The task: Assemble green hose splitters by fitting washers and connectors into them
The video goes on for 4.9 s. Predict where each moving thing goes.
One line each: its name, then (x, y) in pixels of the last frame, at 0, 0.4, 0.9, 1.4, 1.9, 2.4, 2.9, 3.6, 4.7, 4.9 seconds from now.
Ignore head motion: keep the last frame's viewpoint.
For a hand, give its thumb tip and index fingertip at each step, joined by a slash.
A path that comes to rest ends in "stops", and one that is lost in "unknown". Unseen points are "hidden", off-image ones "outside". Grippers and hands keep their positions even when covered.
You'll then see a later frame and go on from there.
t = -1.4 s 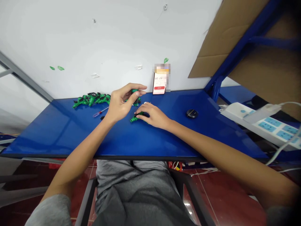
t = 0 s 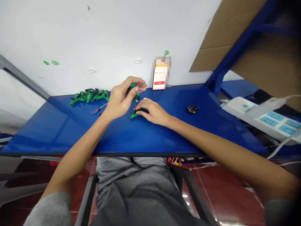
green and black screwdriver: (135, 96) (134, 95) (132, 96) (132, 92) (133, 92) (128, 86) (121, 97) (110, 105) (107, 112) (105, 112)
left hand: (143, 87)/(147, 84) (145, 89)/(144, 81) (143, 87)/(145, 86) (143, 92)/(144, 80) (143, 88)/(143, 75) (135, 83)/(136, 75) (130, 100)/(132, 95) (122, 108)/(126, 107) (121, 112)/(124, 109) (120, 110)/(122, 107)
right hand: (136, 112)/(134, 113) (136, 112)/(134, 113) (136, 112)/(134, 113) (136, 113)/(134, 113) (136, 112)/(134, 113) (136, 113)/(133, 113) (139, 117)/(136, 105) stops

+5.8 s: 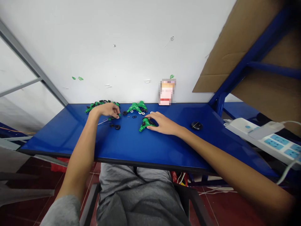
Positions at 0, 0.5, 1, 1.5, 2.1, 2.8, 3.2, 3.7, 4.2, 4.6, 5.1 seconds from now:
green Y-shaped hose splitter: (146, 122) (145, 123) (145, 123) (145, 123) (149, 117) (153, 115) (152, 116) (150, 113) (149, 112) (149, 113) (151, 111)
left hand: (118, 119)/(118, 116) (117, 120)/(118, 117) (121, 114)/(120, 113) (126, 117)/(129, 118) (125, 112)/(128, 114) (149, 118)/(151, 111) (152, 121)/(153, 115) (144, 118)/(144, 112) (147, 117)/(142, 114) (149, 120)/(145, 115) (146, 107)/(144, 112)
right hand: (146, 127)/(143, 119) (147, 128)/(143, 120) (147, 128)/(143, 120) (146, 127)/(144, 120) (150, 121)/(145, 111) (155, 117)/(150, 113) (155, 119)/(151, 115) (150, 118)/(151, 110) (149, 117)/(150, 112) (149, 118)/(151, 113) (151, 114)/(153, 109)

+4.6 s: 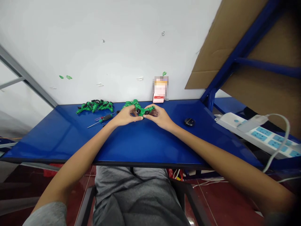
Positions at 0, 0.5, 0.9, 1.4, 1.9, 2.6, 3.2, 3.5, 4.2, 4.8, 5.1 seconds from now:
green Y-shaped hose splitter: (143, 112) (145, 110) (152, 108) (148, 113) (146, 114) (146, 114) (146, 114) (144, 114) stops
small black connector ring: (118, 113) (118, 113) (118, 113) (119, 112) (131, 111) (133, 113) (122, 113) hidden hidden hidden hidden
left hand: (143, 118)/(139, 114) (139, 106)/(138, 111) (116, 108)/(118, 109) (118, 115)/(119, 112) (132, 115)/(132, 110) (133, 116)/(133, 112) (122, 118)/(125, 113) (138, 116)/(139, 113) (142, 116)/(141, 114) (143, 114)/(142, 114) (143, 116)/(141, 112)
right hand: (143, 117)/(145, 111) (144, 112)/(147, 107) (149, 111)/(151, 105) (142, 118)/(146, 111) (142, 119)/(145, 111) (142, 120)/(145, 112) (142, 119)/(145, 109) (143, 118)/(141, 109) (146, 110)/(142, 108) (145, 113)/(143, 105) (146, 113)/(145, 108)

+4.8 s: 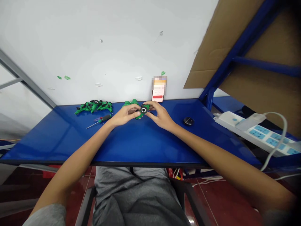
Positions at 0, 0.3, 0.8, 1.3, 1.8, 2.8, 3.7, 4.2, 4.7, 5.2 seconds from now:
green Y-shaped hose splitter: (142, 111) (143, 112) (143, 110) (140, 114) (141, 114) (140, 116) (143, 107) (141, 107) (140, 106) (139, 105)
left hand: (142, 113)/(141, 113) (142, 116)/(140, 112) (143, 116)/(144, 110) (141, 116)/(143, 112) (142, 116)/(144, 112) (143, 119)/(144, 116) (136, 112)/(141, 107) (136, 111)/(136, 106) (140, 111)/(134, 107) (140, 111)/(136, 107)

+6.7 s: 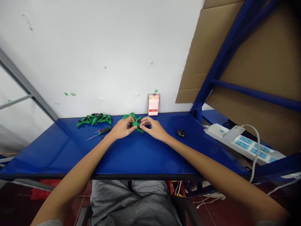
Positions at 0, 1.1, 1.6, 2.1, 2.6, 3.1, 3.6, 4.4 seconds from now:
green Y-shaped hose splitter: (137, 124) (136, 130) (137, 131) (139, 132) stops
left hand: (137, 127)/(135, 124) (136, 130)/(133, 129) (137, 131)/(134, 129) (136, 136)/(135, 132) (136, 135)/(136, 132) stops
right hand: (140, 127)/(141, 123) (157, 105)/(152, 100) (154, 113)/(150, 110) (144, 126)/(141, 127) (158, 108)/(157, 104) (156, 95)/(161, 94) (157, 96)/(160, 94) (158, 98)/(160, 94)

